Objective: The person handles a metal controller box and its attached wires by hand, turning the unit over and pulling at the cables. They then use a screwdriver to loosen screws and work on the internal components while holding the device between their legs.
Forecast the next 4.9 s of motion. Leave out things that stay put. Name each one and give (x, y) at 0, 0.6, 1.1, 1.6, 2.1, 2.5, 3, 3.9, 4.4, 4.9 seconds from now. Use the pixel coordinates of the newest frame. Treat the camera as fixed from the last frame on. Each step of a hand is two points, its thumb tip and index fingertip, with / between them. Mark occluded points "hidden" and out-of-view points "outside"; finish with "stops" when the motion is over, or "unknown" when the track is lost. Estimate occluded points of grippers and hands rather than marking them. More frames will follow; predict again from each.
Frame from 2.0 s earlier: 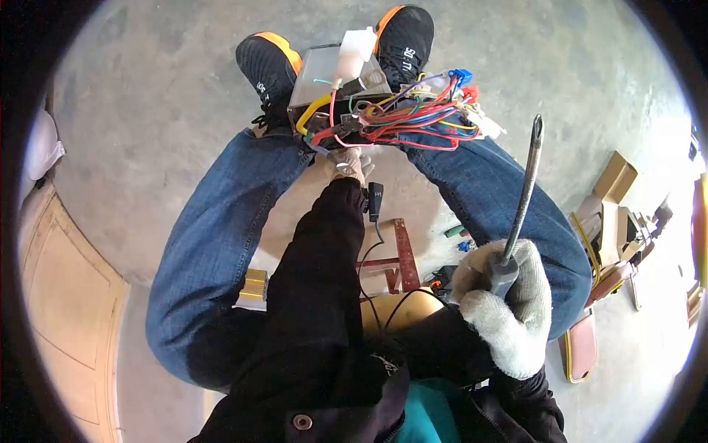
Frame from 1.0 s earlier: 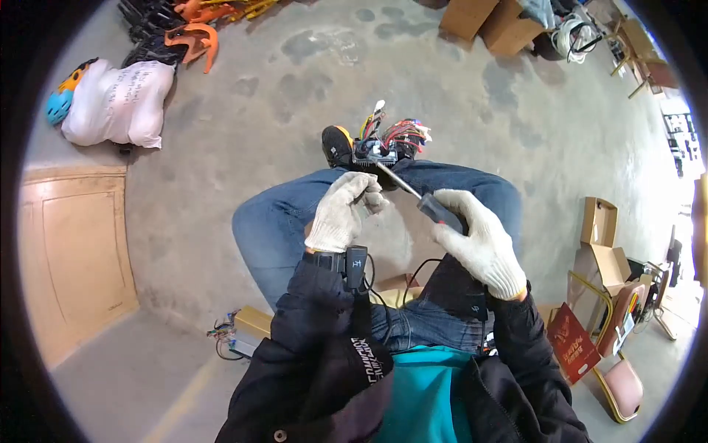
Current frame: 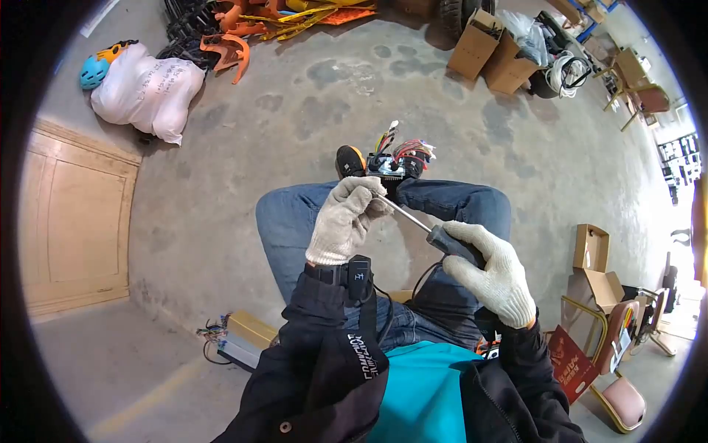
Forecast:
screwdriver with black and red handle: (431, 233) (439, 231) (438, 229) (427, 225) (416, 218) (424, 210) (437, 199) (466, 153) (454, 158) (452, 155)
left hand: (360, 189)/(371, 184) (365, 186)/(377, 181) (370, 186)/(380, 183) (363, 180)/(373, 178) (381, 189)/(382, 175) (359, 159)/(369, 150) (398, 155)/(409, 149) (421, 154)/(409, 149) (403, 180)/(403, 173) (384, 177)/(376, 179)
right hand: (453, 262)/(451, 230) (460, 257)/(457, 226) (460, 252)/(454, 229) (450, 249)/(445, 231) (437, 246)/(438, 226) (443, 237)/(433, 224) (450, 228)/(441, 214) (472, 171)/(467, 166) (461, 175)/(458, 171) (457, 170)/(453, 168)

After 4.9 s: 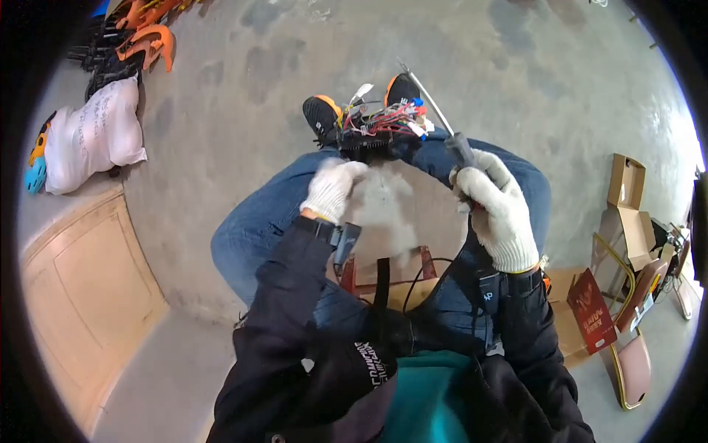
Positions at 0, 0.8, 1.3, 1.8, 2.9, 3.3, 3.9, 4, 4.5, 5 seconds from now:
metal controller box with colored wires: (366, 138) (363, 132) (363, 126) stops
screwdriver with black and red handle: (456, 138) (449, 139) (444, 138) (442, 130) (431, 133) (427, 127) (423, 128) (421, 126) (420, 124) (412, 124)
left hand: (358, 161)/(351, 157) (385, 126)/(385, 117) (385, 118)/(391, 128) (384, 117)/(380, 135) (381, 116)/(383, 131) (382, 120)/(388, 126) (384, 120)/(392, 124) (382, 117)/(393, 123) (381, 123)/(388, 126) (387, 124)/(390, 126)
right hand: (465, 174)/(459, 157) (463, 173)/(456, 158) (458, 171)/(453, 158) (456, 161)/(455, 151) (450, 159)/(460, 143) (450, 151)/(458, 132) (447, 147)/(452, 131) (447, 147)/(451, 131) (446, 143)/(448, 128) (441, 140)/(443, 121)

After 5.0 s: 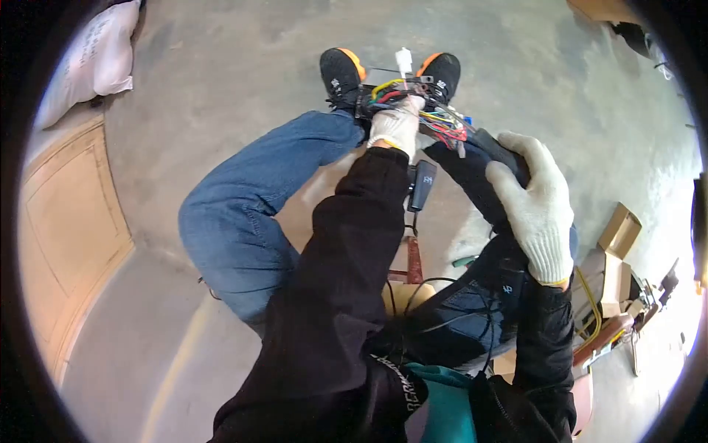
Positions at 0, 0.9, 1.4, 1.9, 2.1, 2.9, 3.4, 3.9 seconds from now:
screwdriver with black and red handle: (472, 133) (463, 124) (441, 112) (434, 100) (425, 103) (441, 105) (449, 107) (446, 113)
right hand: (503, 167)/(509, 143) (484, 147)/(491, 128) (460, 136)/(462, 105) (462, 109)/(462, 75) (445, 118)/(438, 83) (459, 128)/(455, 93) (469, 131)/(476, 99) (485, 131)/(474, 100)

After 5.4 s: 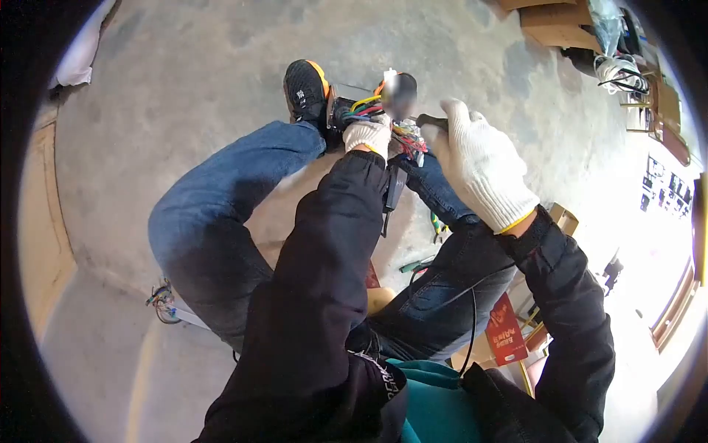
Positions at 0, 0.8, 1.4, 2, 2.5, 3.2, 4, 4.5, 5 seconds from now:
screwdriver with black and red handle: (425, 121) (429, 125) (419, 126) (425, 126) (419, 127) (416, 127) (421, 125) (520, 153) (422, 177)
left hand: (379, 123)/(375, 118) (389, 138)/(376, 119) (382, 125)/(380, 117) (380, 123)/(378, 117) (385, 124)/(382, 119) (383, 123)/(378, 118) (385, 124)/(380, 117) (322, 144)/(321, 146) (335, 137)/(312, 132)
right hand: (437, 139)/(445, 119) (448, 143)/(452, 124) (436, 150)/(438, 127) (451, 141)/(447, 123) (434, 148)/(437, 129) (427, 149)/(431, 134) (429, 137)/(438, 126) (537, 173)/(510, 169) (395, 178)/(393, 180)

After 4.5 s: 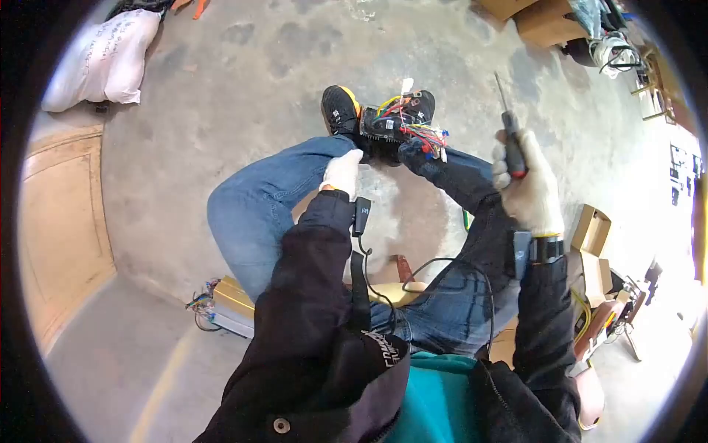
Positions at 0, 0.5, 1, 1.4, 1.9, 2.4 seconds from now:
metal controller box with colored wires: (384, 124) (384, 124) (384, 126) (389, 96) (391, 87) (392, 86)
screwdriver with black and red handle: (509, 120) (440, 163) (422, 123) (426, 91) (425, 75) (423, 77)
left hand: (357, 152)/(356, 156) (366, 141)/(347, 141) (370, 128)/(359, 112) (370, 92)/(364, 86) (373, 71)/(369, 72) (374, 76)/(365, 72)
right hand: (527, 132)/(506, 137) (416, 163)/(416, 169) (403, 127)/(411, 129) (407, 93)/(415, 95) (402, 78)/(411, 79) (398, 83)/(409, 80)

